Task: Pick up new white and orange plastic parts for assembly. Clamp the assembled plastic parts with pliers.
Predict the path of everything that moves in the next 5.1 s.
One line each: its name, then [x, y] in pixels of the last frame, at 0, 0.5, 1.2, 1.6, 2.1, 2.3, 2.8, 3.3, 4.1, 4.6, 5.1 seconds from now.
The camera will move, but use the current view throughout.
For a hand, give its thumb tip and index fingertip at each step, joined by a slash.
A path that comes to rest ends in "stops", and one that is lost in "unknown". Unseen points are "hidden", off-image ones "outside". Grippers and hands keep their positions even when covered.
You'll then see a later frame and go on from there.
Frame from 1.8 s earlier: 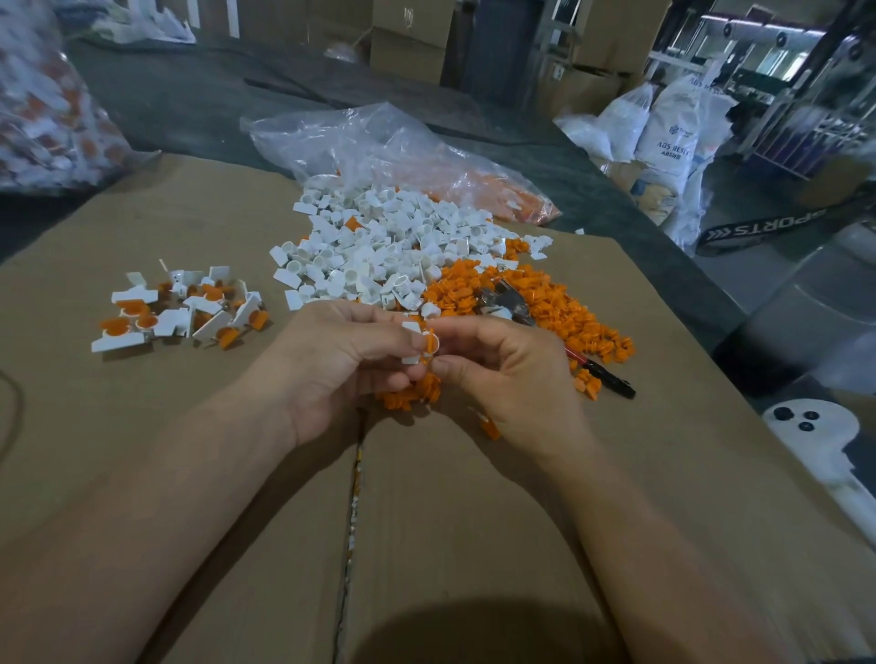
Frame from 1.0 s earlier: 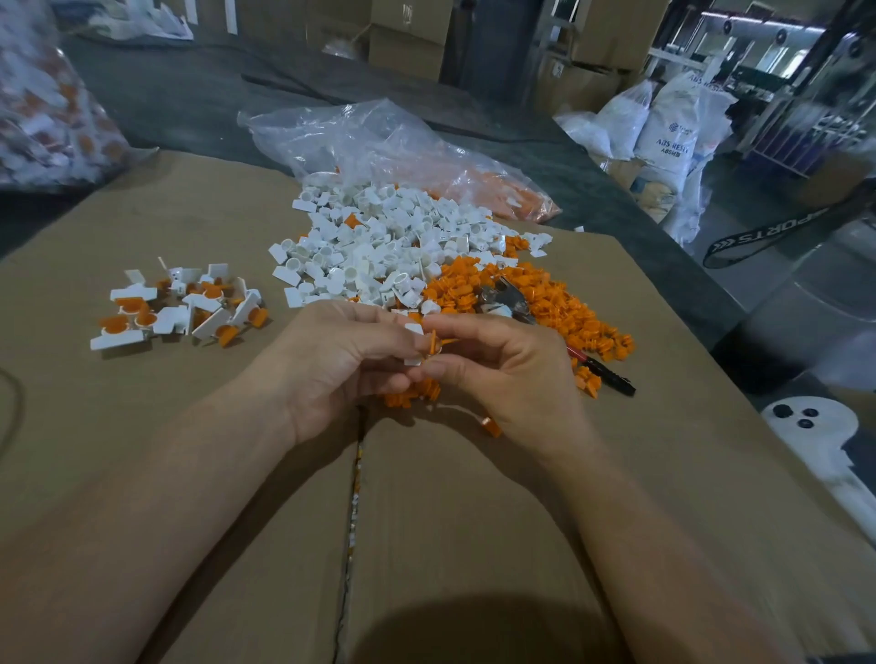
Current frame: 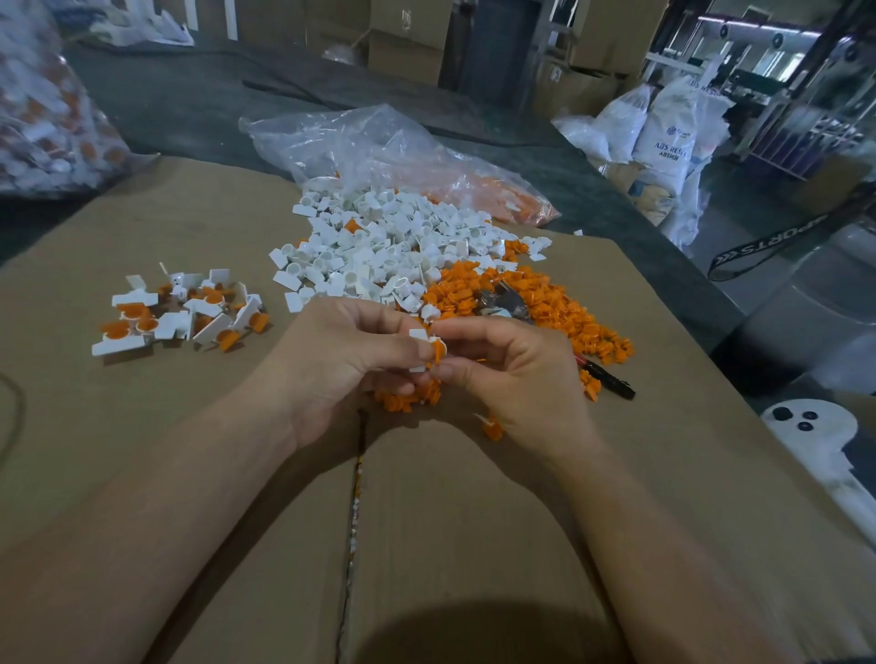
red-handled pliers: [512, 308] [512, 308] [520, 343] [546, 311] [470, 322] [468, 325] [463, 332] [453, 335] [527, 315] [522, 326] [514, 340]
white plastic clip: [422, 342] [423, 343] [412, 334] [399, 321] [374, 279] [371, 276] [370, 283] [364, 286] hidden hidden hidden
orange plastic cap: [438, 350] [438, 353] [425, 334] [413, 320] [390, 278] [386, 273] [384, 280] [376, 284] hidden hidden hidden
left hand: [438, 362]/[437, 361] [439, 362]/[435, 360] [422, 344]/[421, 342] [412, 326]/[409, 326] [398, 285]/[382, 286] [393, 281]/[377, 280] [386, 288]/[377, 288] [375, 293]/[369, 294] [241, 311]/[268, 302] [308, 302]/[312, 308] [326, 299]/[330, 302]
right hand: [430, 368]/[427, 316] [428, 369]/[426, 333] [509, 387]/[548, 350] [556, 361]/[552, 328] [494, 361]/[478, 287] [487, 366]/[476, 292] [484, 372]/[462, 322] [476, 372]/[458, 344] [506, 346]/[546, 302] [501, 350]/[544, 312] [490, 354]/[536, 315]

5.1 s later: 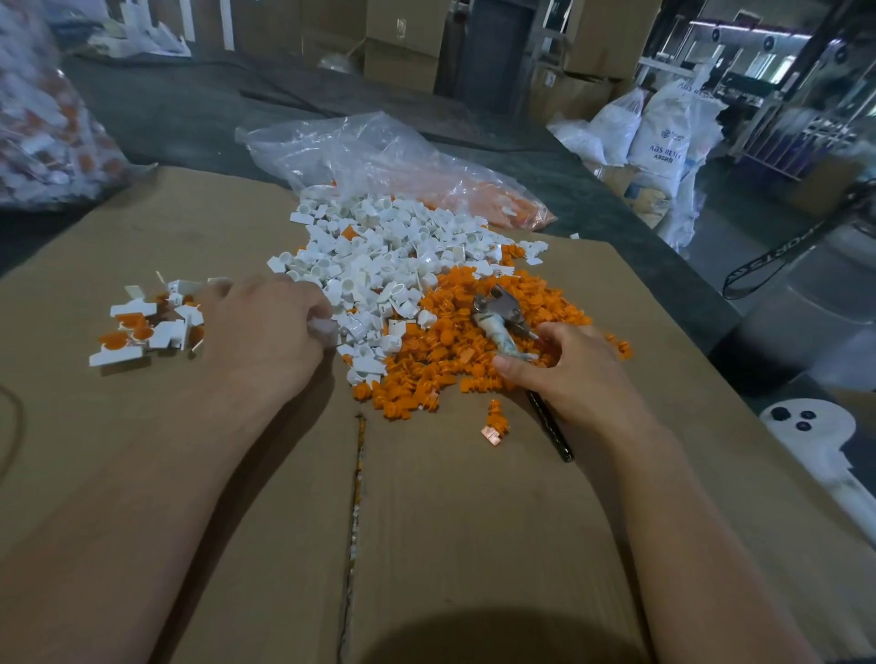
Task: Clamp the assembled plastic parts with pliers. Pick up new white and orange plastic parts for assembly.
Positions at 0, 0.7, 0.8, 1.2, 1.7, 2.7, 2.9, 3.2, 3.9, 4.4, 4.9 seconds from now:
red-handled pliers: [512, 344] [512, 322] stops
white plastic clip: [323, 326] [395, 317] [400, 322] [408, 337] [429, 347] [432, 336] [434, 351] [433, 363] [430, 351] [421, 342] [420, 339]
orange plastic cap: hidden hidden hidden [472, 335] [449, 338] [446, 339] [444, 352] [443, 367] [445, 355] [437, 352] [433, 350]
left hand: [324, 306]/[328, 309] [415, 348]/[425, 307] [420, 351]/[435, 318] [428, 365]/[429, 326] [438, 373]/[454, 329] [437, 360]/[447, 314] [439, 373]/[455, 326] [437, 378]/[465, 338] [445, 374]/[448, 327] [436, 353]/[455, 322] [438, 356]/[437, 335]
right hand: [489, 358]/[534, 318] [456, 366]/[439, 341] [457, 368]/[444, 345] [464, 340]/[450, 318] [444, 334]/[445, 328] [443, 345]/[440, 353] [442, 359]/[448, 372] [438, 371]/[446, 385] [432, 360]/[448, 380] [420, 366]/[432, 373] [415, 365]/[418, 323]

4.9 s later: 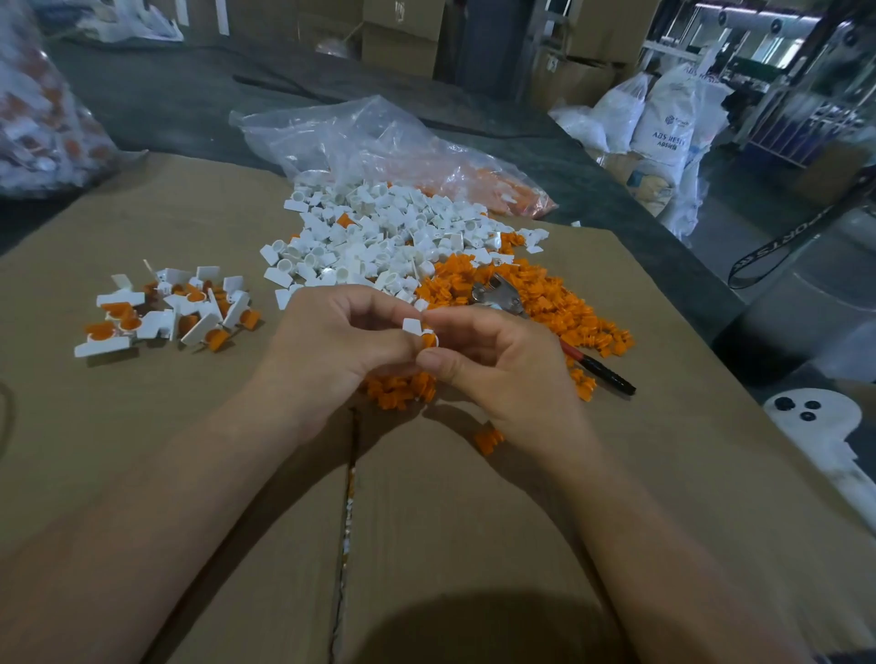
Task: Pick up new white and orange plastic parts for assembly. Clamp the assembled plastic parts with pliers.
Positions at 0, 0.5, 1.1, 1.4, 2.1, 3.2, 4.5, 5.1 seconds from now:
red-handled pliers: [505, 303] [505, 303] [505, 303] [505, 303] [505, 303] [505, 303] [505, 303] [511, 343]
white plastic clip: [415, 329] [418, 334] [406, 335] [404, 336] [408, 336] [417, 344] [406, 332] [396, 323]
orange plastic cap: [428, 340] [432, 349] [423, 341] [419, 343] [422, 340] [432, 353] [424, 340] [413, 324]
left hand: [434, 346]/[432, 324] [432, 347]/[428, 330] [418, 354]/[420, 343] [420, 362]/[425, 344] [418, 354]/[415, 335] [428, 362]/[431, 352] [427, 356]/[419, 347] [409, 338]/[402, 334]
right hand: [410, 355]/[412, 311] [433, 345]/[416, 326] [410, 360]/[405, 318] [414, 357]/[412, 301] [421, 361]/[411, 327] [432, 345]/[420, 331] [429, 353]/[427, 304] [492, 385]/[540, 332]

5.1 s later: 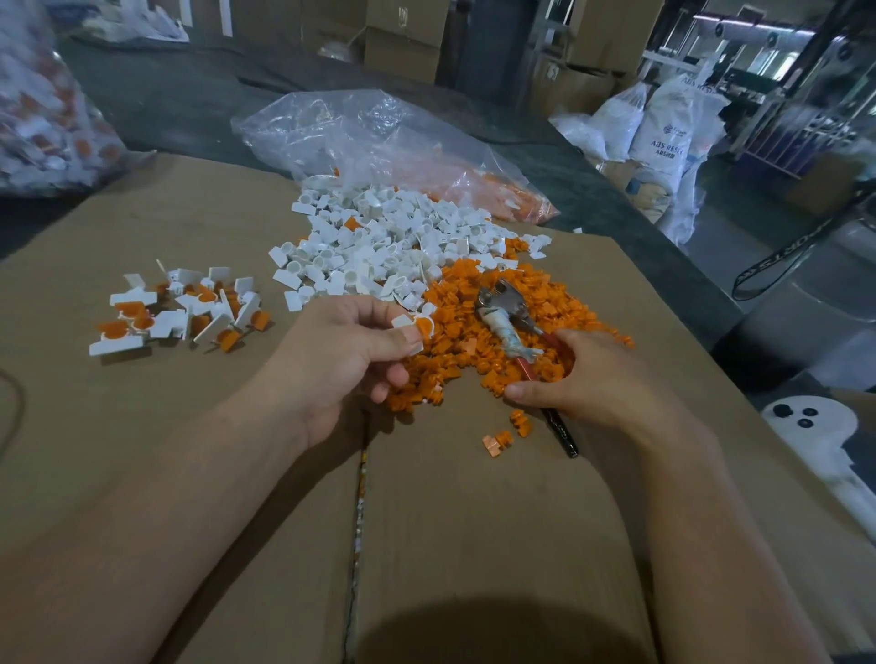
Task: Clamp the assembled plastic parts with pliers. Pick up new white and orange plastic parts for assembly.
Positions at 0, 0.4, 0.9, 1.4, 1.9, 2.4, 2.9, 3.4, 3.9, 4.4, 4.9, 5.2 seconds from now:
red-handled pliers: [517, 348] [538, 316] [478, 321] [471, 329] [462, 337] [482, 310] [525, 327] [520, 353] [513, 305] stops
white plastic clip: [407, 326] [395, 310] [382, 287] [381, 284] [375, 292] [354, 277] hidden hidden hidden hidden hidden hidden
orange plastic cap: [423, 327] [410, 309] [400, 285] [397, 281] [387, 288] [369, 281] hidden hidden hidden hidden hidden hidden
white plastic clip: hidden hidden hidden hidden hidden hidden [327, 346] [346, 343] [416, 337] [433, 345] [432, 333] [438, 348]
left hand: [419, 341]/[412, 337] [410, 318]/[402, 319] [394, 291]/[387, 292] [396, 288]/[388, 291] [384, 299]/[382, 302] [364, 275]/[364, 250] [254, 298]/[265, 279] [352, 334]/[350, 322] [411, 334]/[419, 316] [425, 342]/[444, 323] [430, 337]/[443, 329] [437, 347]/[446, 330]
right hand: [498, 388]/[544, 337] [548, 359]/[547, 322] [509, 365]/[483, 287] [495, 373]/[468, 310] [483, 371]/[459, 351] [477, 345]/[477, 299] [501, 354]/[543, 299] [526, 337]/[537, 315] [406, 400]/[408, 366] [455, 334]/[458, 326] [458, 328]/[453, 313] [447, 339]/[443, 326]

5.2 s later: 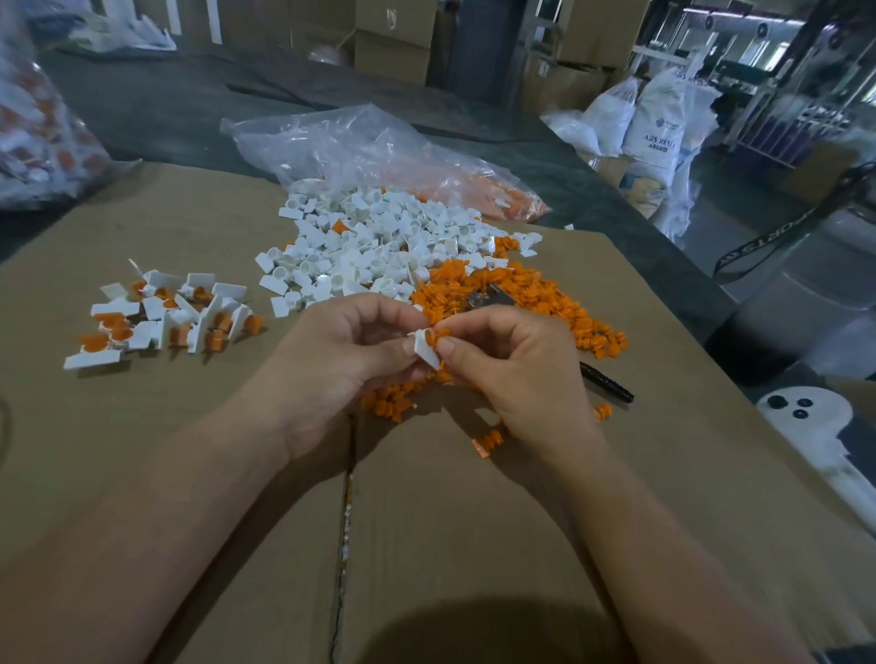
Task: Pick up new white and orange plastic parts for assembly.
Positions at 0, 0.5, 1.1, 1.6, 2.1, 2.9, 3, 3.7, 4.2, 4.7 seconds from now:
white plastic clip: [424, 349] [422, 366] [415, 331] [405, 328] [406, 342] [407, 346] [405, 347] [409, 340] [409, 343] [407, 335]
orange plastic cap: [437, 337] [435, 358] [431, 338] [421, 342] [423, 348] [423, 352] [423, 353] [425, 350] [427, 353] [425, 344]
left hand: [422, 348]/[431, 332] [429, 366]/[434, 348] [428, 341]/[446, 309] [418, 350]/[419, 335] [429, 368]/[415, 360] [425, 376]/[420, 369] [415, 371]/[418, 367] [427, 367]/[424, 361] [425, 370]/[423, 370] [423, 358]/[416, 355]
right hand: [433, 340]/[428, 327] [430, 356]/[423, 355] [424, 348]/[427, 328] [410, 364]/[411, 306] [418, 359]/[409, 314] [418, 361]/[409, 316] [417, 361]/[407, 323] [414, 368]/[417, 314] [418, 361]/[412, 322] [416, 364]/[422, 303]

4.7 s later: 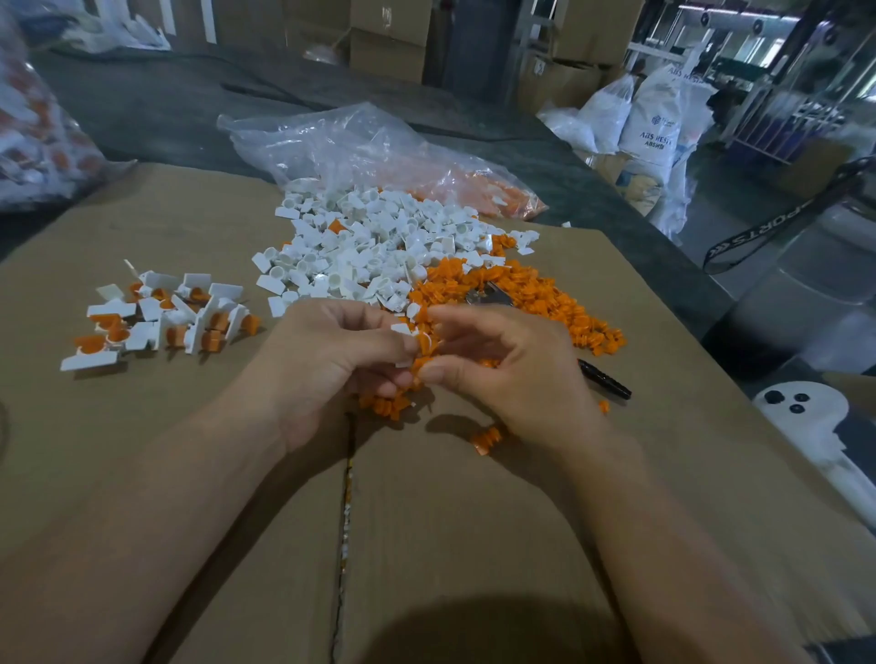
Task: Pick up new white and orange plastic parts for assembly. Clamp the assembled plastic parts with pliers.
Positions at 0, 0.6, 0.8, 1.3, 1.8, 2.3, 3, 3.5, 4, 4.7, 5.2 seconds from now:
red-handled pliers: [493, 297] [511, 346] [522, 323] [465, 320] [455, 332] [444, 334] [481, 302] [504, 328] [504, 338] [529, 334] [529, 334]
white plastic clip: [405, 334] [393, 326] [388, 321] [358, 285] [356, 281] [351, 290] [298, 263] hidden hidden hidden hidden
orange plastic cap: [423, 342] [410, 329] [404, 322] [376, 284] [374, 281] [367, 291] [318, 267] hidden hidden hidden hidden
white plastic clip: hidden hidden hidden hidden hidden hidden hidden hidden hidden [369, 298] [383, 324]
left hand: [421, 356]/[414, 353] [410, 339]/[402, 337] [403, 330]/[398, 330] [378, 286]/[365, 287] [378, 285]/[368, 288] [365, 296]/[359, 298] [309, 266]/[314, 252] [255, 307]/[266, 267] [347, 315]/[349, 310] [365, 293]/[381, 277] [391, 325]/[398, 304]
right hand: [413, 363]/[420, 301] [498, 391]/[530, 357] [535, 364]/[543, 332] [487, 360]/[478, 278] [476, 373]/[446, 319] [467, 371]/[442, 351] [469, 340]/[494, 287] [482, 358]/[528, 303] [476, 360]/[526, 309] [413, 379]/[404, 363] [425, 364]/[411, 334]

